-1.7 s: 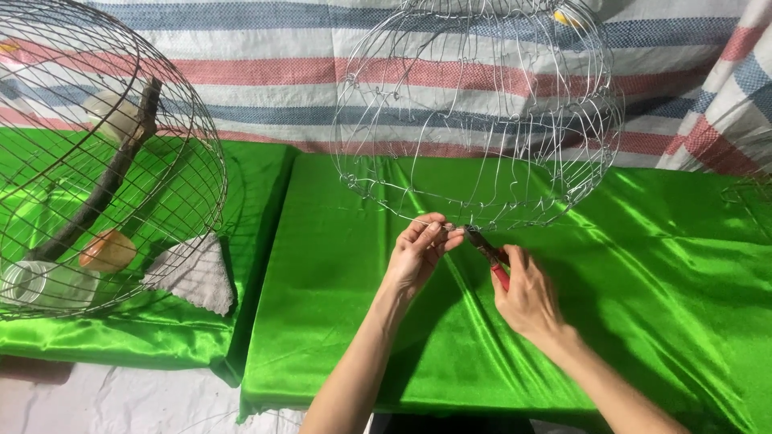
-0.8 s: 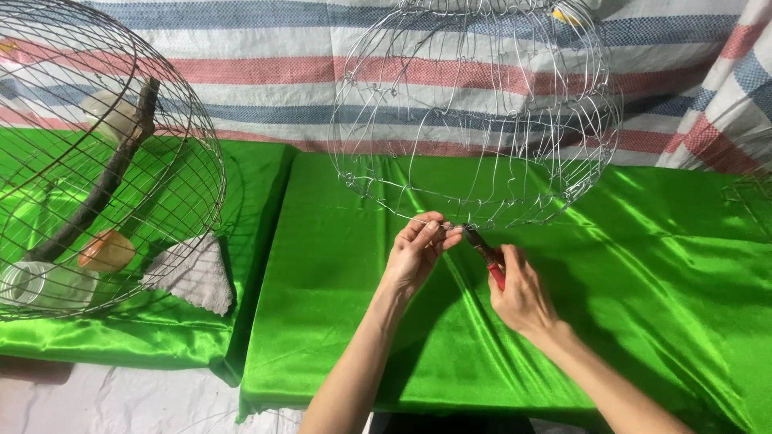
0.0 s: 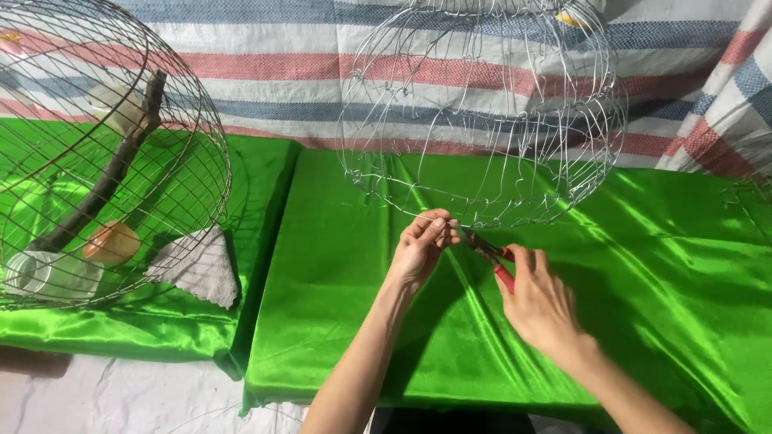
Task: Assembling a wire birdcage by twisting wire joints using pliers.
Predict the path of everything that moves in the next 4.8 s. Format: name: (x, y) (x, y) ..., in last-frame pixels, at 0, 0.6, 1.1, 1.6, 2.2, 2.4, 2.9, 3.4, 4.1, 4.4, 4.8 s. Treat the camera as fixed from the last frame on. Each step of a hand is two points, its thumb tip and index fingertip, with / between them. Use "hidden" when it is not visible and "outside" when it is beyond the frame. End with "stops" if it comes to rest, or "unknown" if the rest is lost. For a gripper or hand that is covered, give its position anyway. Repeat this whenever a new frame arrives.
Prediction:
red-handled pliers: (496, 259) (499, 258) (484, 245) (492, 242) (491, 239) stops
right hand: (504, 275)/(514, 250) (495, 284)/(512, 263) (482, 262)/(498, 237) (495, 254)/(505, 232) (493, 248)/(503, 233) (496, 248)/(503, 235) (501, 236)/(503, 217) (500, 238)/(501, 217) (499, 236)/(498, 219) stops

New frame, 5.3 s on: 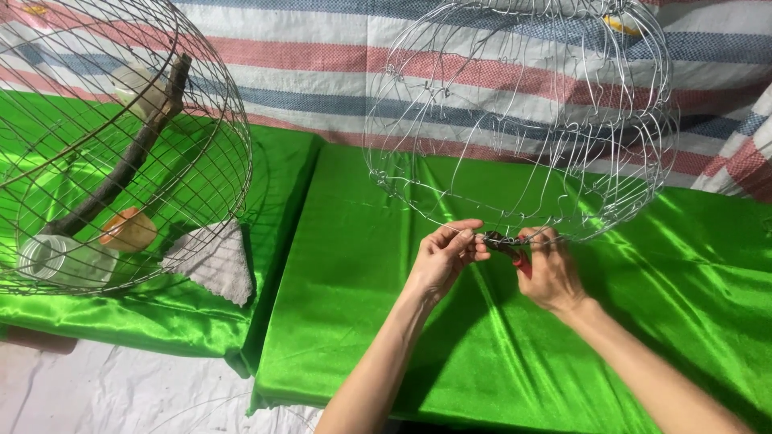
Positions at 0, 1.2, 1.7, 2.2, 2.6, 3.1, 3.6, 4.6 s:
red-handled pliers: (514, 250) (512, 252) (510, 252) (512, 255) (512, 257) (514, 259) (518, 258) (524, 270)
right hand: (522, 257)/(523, 240) (514, 263)/(518, 249) (515, 266)/(522, 248) (520, 272)/(527, 252) (521, 275)/(524, 255) (523, 277)/(528, 254) (524, 271)/(530, 254) (526, 292)/(533, 264)

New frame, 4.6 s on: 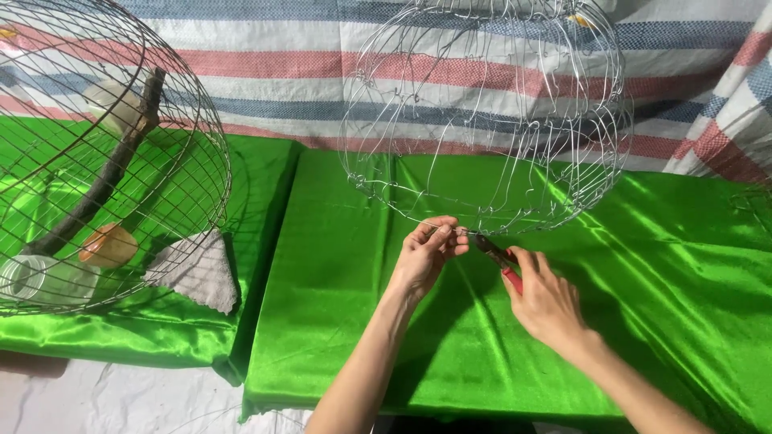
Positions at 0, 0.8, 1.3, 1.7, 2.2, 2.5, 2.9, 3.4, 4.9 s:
silver wire birdcage frame: (487, 113) (488, 113) (493, 124) (503, 139) (503, 139) (504, 137) (498, 123) (497, 110) (493, 111)
red-handled pliers: (504, 260) (516, 287) stops
left hand: (450, 225)/(454, 219) (443, 241)/(448, 234) (427, 260)/(423, 250) (478, 253)/(476, 228) (473, 238)/(473, 220) (464, 228)/(470, 210) (470, 200)/(483, 181) (475, 166)/(490, 152) (473, 156)/(488, 142)
right hand: (508, 282)/(513, 255) (525, 293)/(526, 284) (519, 222)/(514, 188) (514, 223)/(507, 204) (507, 226)/(511, 207) (509, 220)/(512, 207) (556, 229)/(559, 208) (468, 247)/(456, 230) (456, 238)/(446, 222)

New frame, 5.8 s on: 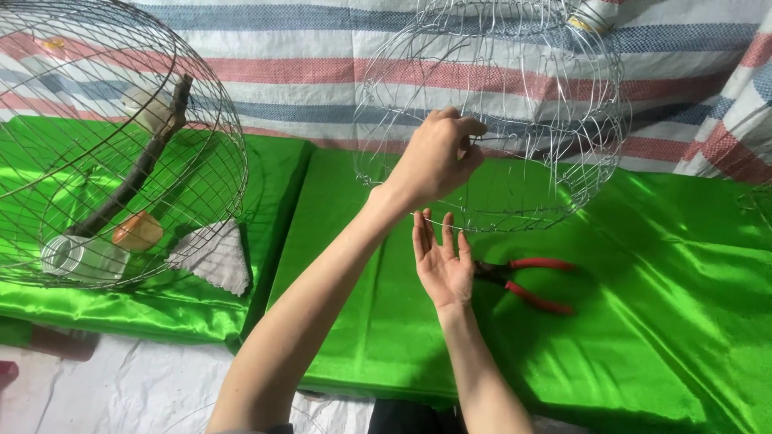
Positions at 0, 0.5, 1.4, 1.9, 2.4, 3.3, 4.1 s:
left hand: (474, 146)/(484, 133) (475, 147)/(485, 133) (476, 147)/(478, 126) (440, 227)/(441, 214) (458, 233)/(445, 213) (460, 228)/(455, 223) (463, 226)/(460, 205)
right hand: (462, 234)/(451, 215) (455, 233)/(451, 226) (452, 233)/(453, 224) (453, 229)/(450, 222) (459, 238)/(448, 229) (464, 234)/(458, 217) (485, 227)/(473, 217)

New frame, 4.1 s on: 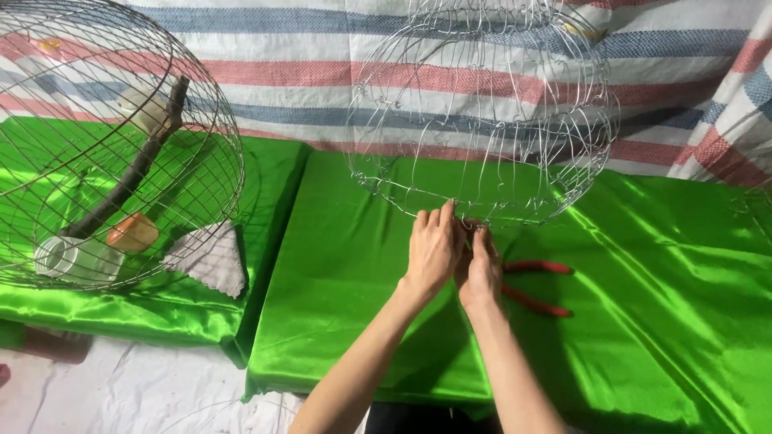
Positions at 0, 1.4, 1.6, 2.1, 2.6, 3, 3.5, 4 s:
silver wire birdcage frame: (485, 108) (482, 110) (483, 110) (482, 109) (478, 115) (480, 123) (479, 140) (480, 144)
left hand: (458, 226)/(455, 206) (453, 223)/(458, 198) (452, 222)/(459, 197) (443, 240)/(443, 201) (448, 242)/(448, 214) (444, 242)/(447, 237) (445, 255)/(448, 248) (441, 272)/(442, 232)
right hand: (479, 228)/(468, 218) (484, 231)/(470, 222) (486, 231)/(471, 223) (473, 228)/(469, 212) (470, 235)/(472, 225) (625, 214)/(627, 198) (539, 145)/(566, 120) (543, 154)/(560, 128)

